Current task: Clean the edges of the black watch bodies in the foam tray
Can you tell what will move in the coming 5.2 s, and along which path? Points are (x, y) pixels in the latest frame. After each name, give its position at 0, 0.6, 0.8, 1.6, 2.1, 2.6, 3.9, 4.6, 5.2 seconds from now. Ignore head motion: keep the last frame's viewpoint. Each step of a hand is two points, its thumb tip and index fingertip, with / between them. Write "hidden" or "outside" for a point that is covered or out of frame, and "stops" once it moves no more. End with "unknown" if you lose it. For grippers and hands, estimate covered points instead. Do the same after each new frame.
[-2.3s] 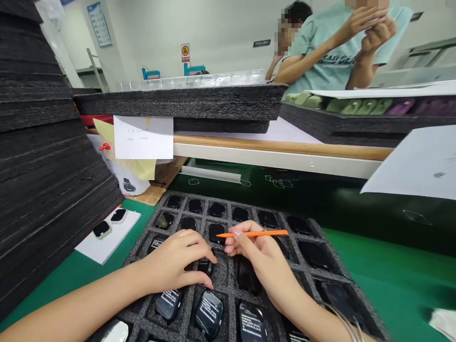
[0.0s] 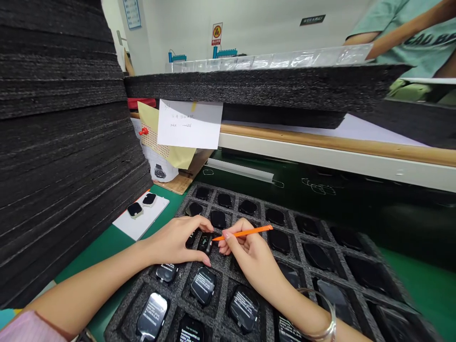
orange plastic stick: (242, 234) (250, 232) (237, 234) (215, 226) (215, 230) (206, 249) (251, 265) (249, 289) (359, 239)
black watch body: hidden (185, 237) (174, 235) (180, 232) (180, 233) hidden (188, 233) stops
black watch body: (167, 272) (167, 272) (167, 272) (167, 272) (167, 272) (152, 276) hidden hidden hidden
black watch body: (203, 285) (203, 285) (203, 285) (203, 285) (203, 285) (203, 285) (199, 291) (193, 282) (194, 281)
left hand: (212, 267)/(211, 232) (196, 247)/(193, 236) (187, 246)/(187, 235) (190, 253)/(188, 221) (192, 253)/(191, 223) (168, 289)/(174, 272) (217, 338)/(214, 302) (204, 321)/(204, 269) (204, 320)/(207, 274)
right hand: (223, 229)/(226, 237) (227, 226)/(227, 232) (217, 227)/(214, 231) (197, 221)/(203, 227) (197, 226)/(202, 230) (187, 247)/(188, 247) (225, 256)/(227, 258) (226, 284)/(231, 292) (297, 219)/(299, 225)

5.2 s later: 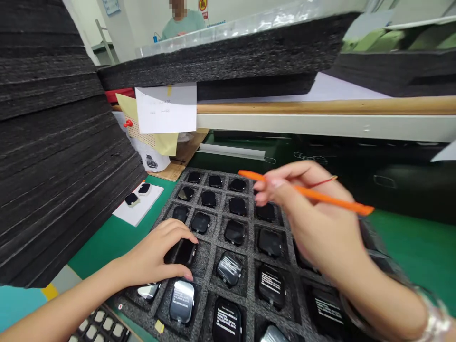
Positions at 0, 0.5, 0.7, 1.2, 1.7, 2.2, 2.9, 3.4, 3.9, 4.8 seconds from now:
orange plastic stick: (306, 192) (295, 253) (289, 258) (284, 269) (279, 271) (279, 270) (372, 284) (349, 296) (354, 304) outside
black watch body: (229, 269) (227, 261) (223, 261) (223, 264) (221, 263) (220, 260) hidden hidden hidden (229, 260)
black watch body: (271, 285) (271, 285) (271, 285) (271, 285) (271, 285) (271, 285) (264, 283) (265, 278) (265, 280) hidden
left hand: (194, 281)/(196, 245) (243, 318)/(240, 280) (232, 293)/(238, 273) (234, 295)/(233, 257) (233, 292)/(234, 253) (233, 292)/(236, 253) (280, 311)/(281, 282) (282, 316)/(275, 268) (286, 317)/(281, 271) outside/(345, 321)
right hand: (259, 184)/(261, 189) (265, 242)/(265, 250) (260, 246)/(267, 256) (257, 259)/(263, 271) (256, 265)/(260, 275) (261, 265)/(263, 272) (338, 272)/(325, 275) (310, 282)/(311, 291) (322, 287)/(320, 295) (434, 310)/(399, 316)

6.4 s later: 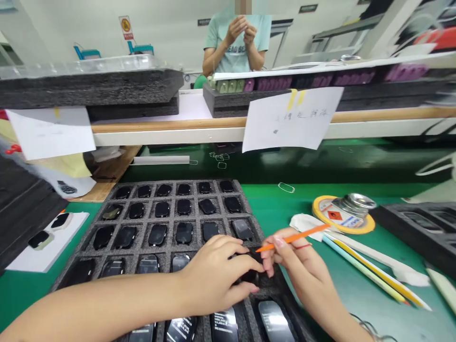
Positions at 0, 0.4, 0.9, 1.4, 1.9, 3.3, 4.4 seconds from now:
orange plastic stick: (293, 237) (290, 244) (289, 246) (300, 248) (259, 217) (270, 229) (270, 245)
black foam grid tray: (171, 253) (171, 253) (171, 253) (169, 257) (165, 228) (162, 220) (162, 220)
black watch body: (249, 271) (247, 265) (246, 267) (229, 231) stops
black watch body: (275, 322) (275, 322) (275, 322) (275, 322) (275, 322) (275, 322) (236, 269)
left hand: (258, 295)/(259, 272) (252, 288)/(252, 255) (253, 289)/(251, 254) outside/(246, 309) (194, 319)/(202, 275) (255, 325)/(247, 269) (229, 277)/(236, 258)
right hand: (275, 237)/(269, 244) (270, 240)/(267, 251) (267, 241)/(268, 255) (271, 242)/(268, 248) (238, 210)/(236, 214) (257, 224)/(250, 230) (252, 240)/(253, 255)

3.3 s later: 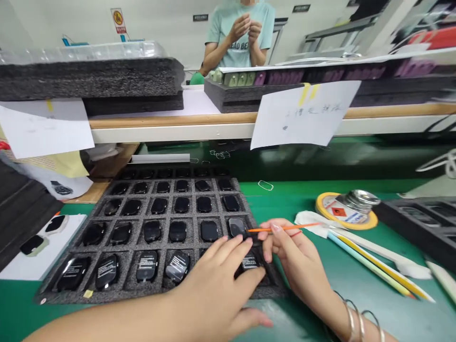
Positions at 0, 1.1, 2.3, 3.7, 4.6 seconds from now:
orange plastic stick: (284, 227) (285, 244) (250, 235) (207, 241) (204, 246)
black watch body: (177, 267) (177, 267) hidden (168, 264) (168, 273)
left hand: (273, 329)/(260, 269) (241, 278)/(249, 259) (212, 284)/(213, 263) (178, 283)/(177, 268) (174, 289)/(159, 263)
right hand: (270, 222)/(261, 228) (266, 240)/(266, 254) (232, 233)/(231, 242) (187, 242)/(190, 249) (184, 248)/(189, 253)

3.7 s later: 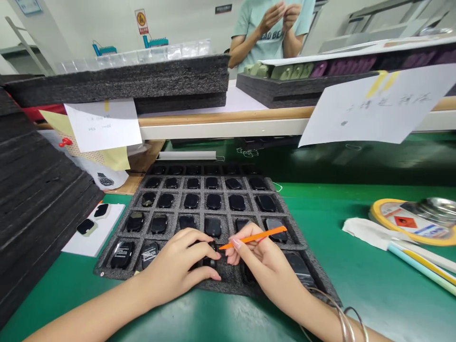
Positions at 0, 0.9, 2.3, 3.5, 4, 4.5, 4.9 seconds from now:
orange plastic stick: (253, 237) (250, 242) (207, 246) (166, 241) (168, 241) (146, 244) (146, 256)
black watch body: hidden (190, 262) (172, 264) hidden hidden hidden hidden
left hand: (220, 276)/(218, 261) (215, 281)/(199, 254) (189, 284)/(176, 251) (154, 279)/(142, 251) (141, 267)/(137, 245) (126, 259)/(128, 245) (121, 259)/(129, 243)
right hand: (233, 237)/(232, 244) (230, 242)/(231, 248) (187, 245)/(192, 256) (147, 243)/(156, 250) (148, 244)/(157, 251) (127, 250)/(131, 252) (131, 257)/(129, 263)

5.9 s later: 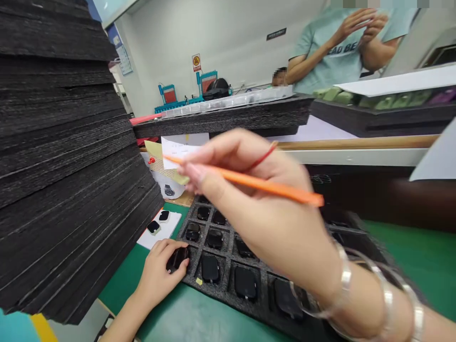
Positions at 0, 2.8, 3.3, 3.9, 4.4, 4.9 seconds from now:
orange plastic stick: (243, 180) outside outside outside outside outside
black foam grid tray: (260, 255) (260, 255) (260, 255) (263, 238) (263, 238) (265, 234)
right hand: (192, 180)/(188, 183) (439, 287)/(417, 285) unknown

